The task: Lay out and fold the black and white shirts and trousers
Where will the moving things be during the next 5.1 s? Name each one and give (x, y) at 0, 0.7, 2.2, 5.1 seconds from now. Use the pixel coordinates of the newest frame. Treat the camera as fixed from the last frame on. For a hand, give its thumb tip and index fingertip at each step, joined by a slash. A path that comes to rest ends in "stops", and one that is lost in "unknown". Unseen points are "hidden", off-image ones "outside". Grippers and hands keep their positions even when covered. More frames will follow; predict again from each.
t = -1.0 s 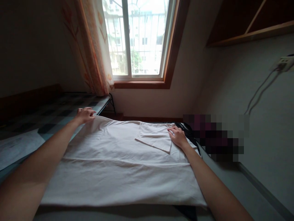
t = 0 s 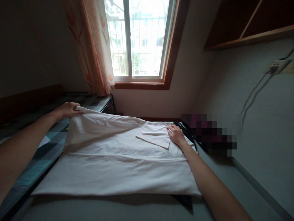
white T-shirt: (126, 152) (128, 153) (128, 162) (129, 162)
left hand: (85, 112)/(78, 112) (80, 118)/(81, 117) (64, 156)/(63, 152) (84, 141)/(83, 141)
right hand: (168, 131)/(166, 129) (170, 124)/(167, 123) (191, 155)/(188, 153) (184, 140)/(185, 140)

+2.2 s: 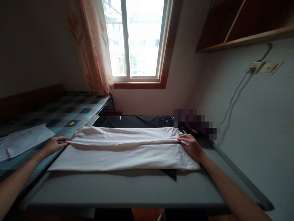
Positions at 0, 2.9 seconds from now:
left hand: (72, 143)/(71, 141) (89, 131)/(87, 132)
right hand: (180, 141)/(177, 140) (175, 130)/(176, 130)

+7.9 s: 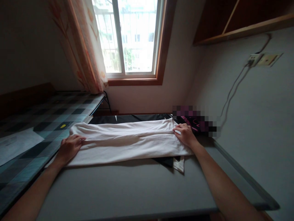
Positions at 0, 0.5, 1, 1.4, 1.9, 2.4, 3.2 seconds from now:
left hand: (83, 142)/(86, 140) (78, 141)/(80, 140) (74, 142)/(68, 139) (75, 140)/(70, 144) (75, 143)/(76, 141) (76, 144)/(75, 143) unknown
right hand: (175, 131)/(173, 131) (176, 131)/(175, 131) (172, 136)/(174, 137) (172, 136)/(176, 137) (172, 136)/(173, 137) stops

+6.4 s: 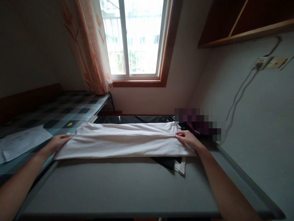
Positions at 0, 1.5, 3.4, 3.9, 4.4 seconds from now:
left hand: (73, 137)/(71, 138) (146, 135)/(141, 136) (80, 128)/(81, 126) (80, 134)/(80, 140) (81, 133)/(83, 139)

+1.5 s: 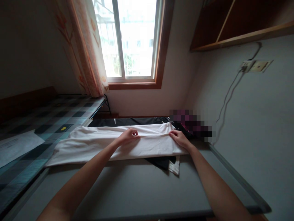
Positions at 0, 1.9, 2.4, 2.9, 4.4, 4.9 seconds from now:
left hand: (140, 137)/(136, 138) (74, 132)/(74, 130) (73, 138)/(73, 145) (74, 137)/(76, 144) (69, 139)/(67, 140) (67, 136)/(65, 136)

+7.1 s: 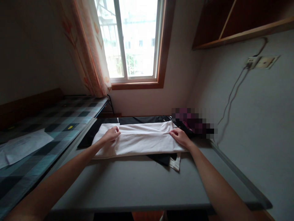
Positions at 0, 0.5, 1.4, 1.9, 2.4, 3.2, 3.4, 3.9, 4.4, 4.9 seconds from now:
left hand: (120, 133)/(118, 134) (119, 134)/(119, 131) (122, 136)/(123, 131) (122, 137)/(124, 133) (122, 148)/(123, 138) (124, 138)/(124, 136) (124, 133)/(123, 127) (127, 135)/(126, 129) (121, 136)/(121, 138) (126, 135)/(125, 137)
right hand: (170, 132)/(170, 134) (170, 132)/(170, 134) (170, 132)/(170, 134) (170, 132)/(170, 134) (170, 132)/(170, 134) (170, 132)/(170, 134) (170, 132)/(169, 132) (154, 141)/(154, 132) (158, 138)/(157, 131) (158, 138)/(157, 132)

